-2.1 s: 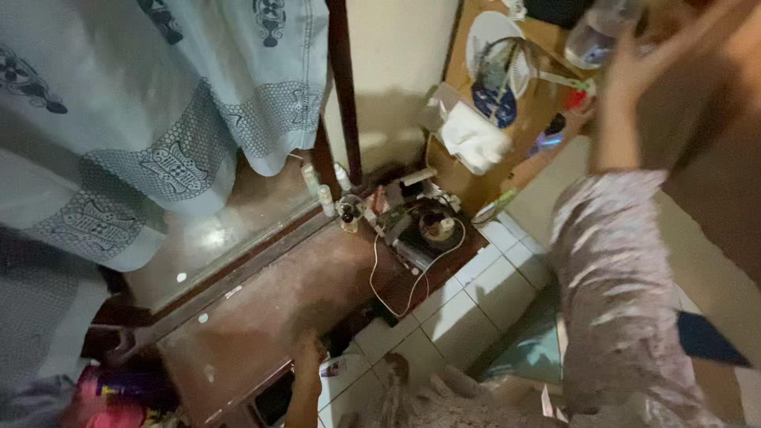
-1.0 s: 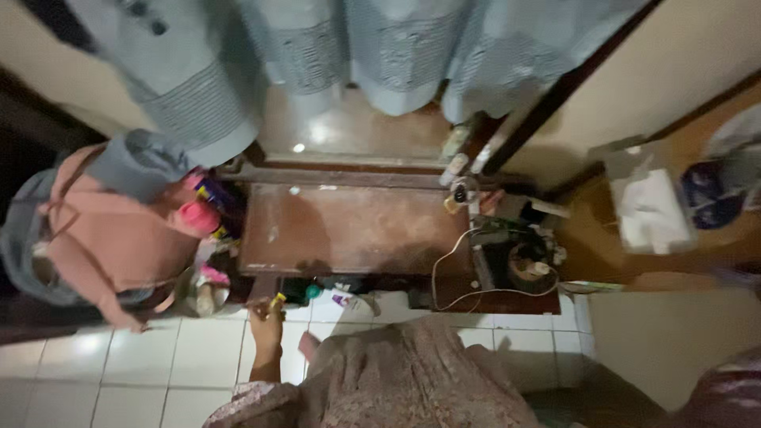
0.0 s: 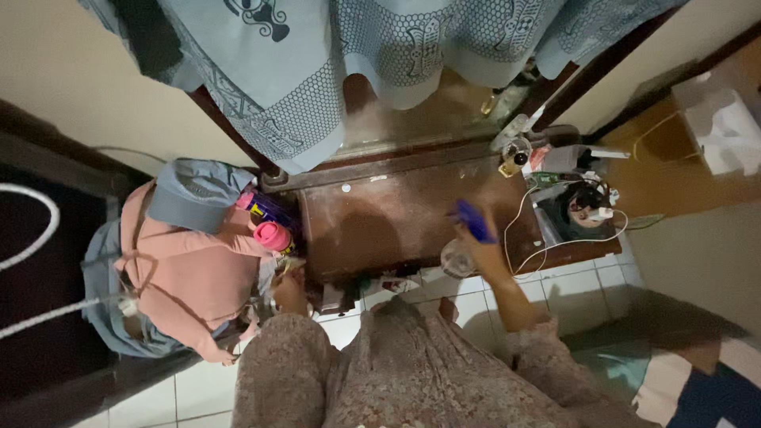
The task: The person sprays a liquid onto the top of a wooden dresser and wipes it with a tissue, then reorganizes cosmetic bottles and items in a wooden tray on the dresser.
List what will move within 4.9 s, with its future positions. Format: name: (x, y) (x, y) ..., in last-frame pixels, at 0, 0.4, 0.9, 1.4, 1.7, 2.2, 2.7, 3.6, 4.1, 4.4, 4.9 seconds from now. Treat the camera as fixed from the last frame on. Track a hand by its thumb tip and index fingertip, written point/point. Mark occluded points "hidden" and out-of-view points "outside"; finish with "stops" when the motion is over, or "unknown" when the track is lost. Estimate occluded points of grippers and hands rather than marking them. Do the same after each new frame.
clear spray bottle with blue trigger: (465, 241) (421, 236) (404, 221) (450, 229) (437, 237) (442, 260) (455, 277) (475, 293) (479, 295) (454, 299) (501, 291)
left hand: (284, 266)/(291, 263) (253, 275)/(251, 275) (334, 256)/(330, 250) (412, 258)/(407, 241) (425, 263)/(407, 233) (444, 284)/(422, 249) (447, 297)/(421, 259) (448, 304)/(425, 267) (446, 302)/(421, 269) stops
right hand: (461, 230)/(467, 214) (412, 217)/(414, 200) (387, 201)/(396, 195) (441, 208)/(446, 201) (425, 217)/(428, 207) (426, 243)/(432, 238) (433, 258)/(436, 253) (454, 269)/(459, 261) (461, 271)/(468, 267) (429, 279)/(438, 262) (494, 255)/(502, 247)

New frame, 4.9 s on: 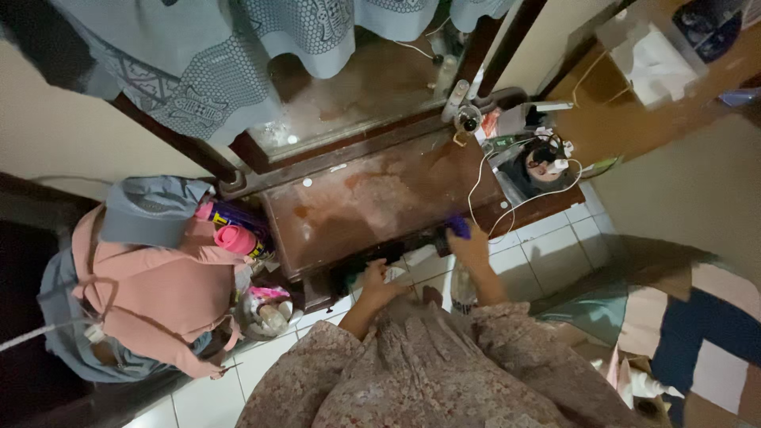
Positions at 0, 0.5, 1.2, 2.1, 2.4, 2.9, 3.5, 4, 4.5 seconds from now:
clear spray bottle with blue trigger: (461, 264) (469, 277) (422, 256) (449, 267) (443, 273) (427, 273) (501, 255) (604, 232) (634, 193)
left hand: (410, 289)/(384, 259) (413, 291)/(388, 260) (408, 292)/(382, 261) (413, 296)/(394, 255) (417, 300)/(398, 256) (443, 298)/(438, 262) (505, 272)/(501, 240) (507, 265)/(497, 244) (514, 248)/(501, 228)
right hand: (450, 230)/(457, 220) (452, 243)/(456, 239) (401, 239)/(401, 218) (443, 227)/(445, 228) (421, 241)/(427, 234) (417, 249)/(418, 238) (519, 253)/(523, 250) (621, 224)/(620, 230) (653, 183)/(652, 188)

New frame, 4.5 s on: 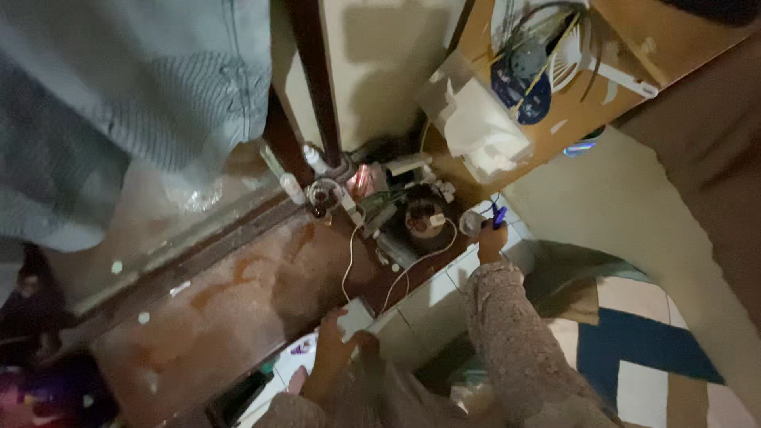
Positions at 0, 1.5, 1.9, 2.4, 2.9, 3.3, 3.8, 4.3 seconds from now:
clear spray bottle with blue trigger: (482, 221) (451, 209) stops
white tissue: hidden (394, 161) (367, 129) (219, 337) (100, 225) outside (86, 228) (210, 146)
light blue patterned curtain: (119, 101) (119, 101) (119, 101) (119, 101) outside outside outside outside
left hand: (360, 332)/(345, 310) (309, 327)/(299, 311) (298, 331)/(287, 316) (202, 340)/(161, 319) outside outside outside outside
right hand: (489, 212)/(492, 216) (392, 173)/(400, 141) (365, 157)/(377, 146) (222, 304)/(227, 278) (98, 244)/(103, 221) outside (27, 252)/(24, 235) (146, 171)/(153, 161)

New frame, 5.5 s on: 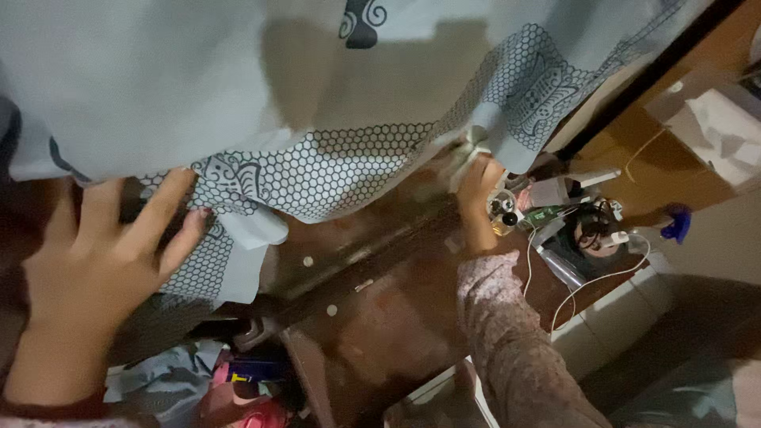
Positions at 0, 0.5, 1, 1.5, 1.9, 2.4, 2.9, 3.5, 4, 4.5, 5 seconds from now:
white tissue: (473, 159) (396, 212) (422, 193) (408, 206) (453, 180) (323, 257) (259, 273) (253, 278) (318, 273) (279, 286) (316, 253)
light blue patterned curtain: (303, 113) (314, 111) (313, 114) (304, 110) (302, 125) (276, 141) (255, 147) (248, 149) (241, 153) (246, 155) (249, 155)
left hand: (186, 224)/(175, 181) (187, 210)/(176, 171) (189, 211)/(183, 172) (171, 210)/(158, 168) (178, 219)/(183, 170) (153, 227)/(156, 186) (131, 231)/(142, 186) (123, 229)/(128, 187) (108, 236)/(120, 190) (127, 238)/(127, 189) (121, 238)/(128, 187)
right hand: (477, 157)/(475, 164) (408, 210)/(410, 208) (405, 199)/(409, 198) (406, 213)/(414, 195) (450, 179)/(459, 170) (317, 263)/(332, 251) (255, 294)/(250, 285) (252, 294)/(252, 283) (339, 260)/(334, 258) (271, 290)/(283, 272) (290, 275)/(292, 269)

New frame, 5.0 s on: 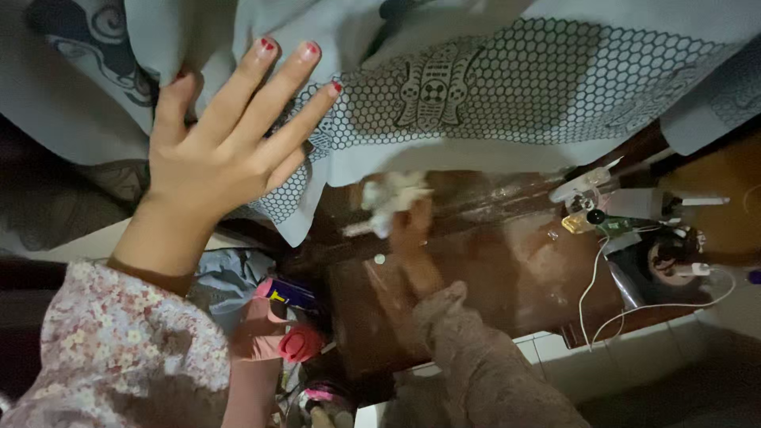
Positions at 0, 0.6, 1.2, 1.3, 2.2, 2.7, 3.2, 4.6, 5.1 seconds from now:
white tissue: (397, 200) (359, 216) (555, 163) (580, 151) (607, 172) (522, 191) (442, 208) (529, 174) (548, 165)
light blue patterned curtain: (398, 77) (395, 73) (402, 77) (403, 76) (406, 78) (407, 97) (400, 106) (288, 200) (288, 200)
left hand: (299, 124)/(323, 73) (309, 134)/(321, 80) (294, 140)/(313, 95) (291, 145)/(309, 99) (294, 172)/(299, 133) (282, 181)/(287, 137) (293, 190)/(295, 150) (425, 331)/(422, 311) (427, 334)/(422, 315)
right hand: (367, 214)/(370, 209) (355, 221)/(365, 212) (549, 175)/(560, 166) (578, 163)/(585, 158) (602, 177)/(613, 167) (513, 198)/(533, 187) (449, 211)/(457, 208) (519, 175)/(532, 170) (554, 168)/(555, 163)

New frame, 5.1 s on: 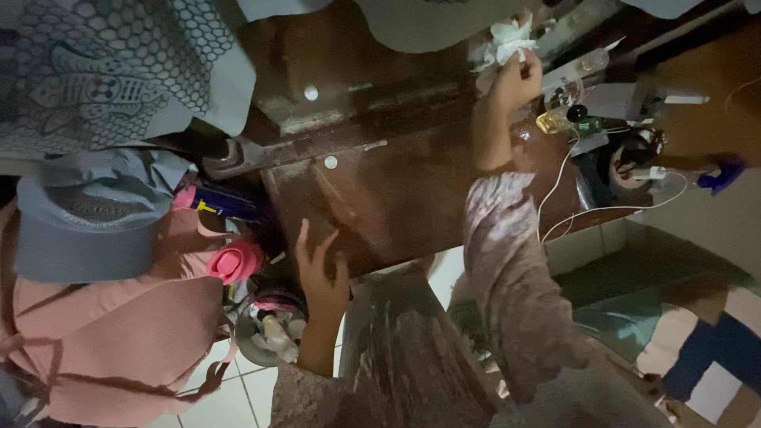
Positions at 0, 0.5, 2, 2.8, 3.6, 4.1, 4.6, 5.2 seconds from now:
white tissue: (505, 50) (441, 69) hidden (326, 222) (283, 186) (306, 221) (453, 151) (313, 224)
left hand: (339, 252)/(335, 231) (360, 242)/(358, 221) (374, 240)/(365, 217) (322, 261)/(316, 244) (308, 260)/(302, 244) (325, 251)/(316, 231) (313, 249)/(298, 242) (291, 244)/(280, 239)
right hand: (512, 54)/(515, 48) (441, 71)/(458, 57) (528, 42)/(541, 27) (328, 232)/(321, 221) (289, 199)/(281, 193) (313, 228)/(306, 223) (451, 167)/(455, 158) (325, 236)/(322, 230)

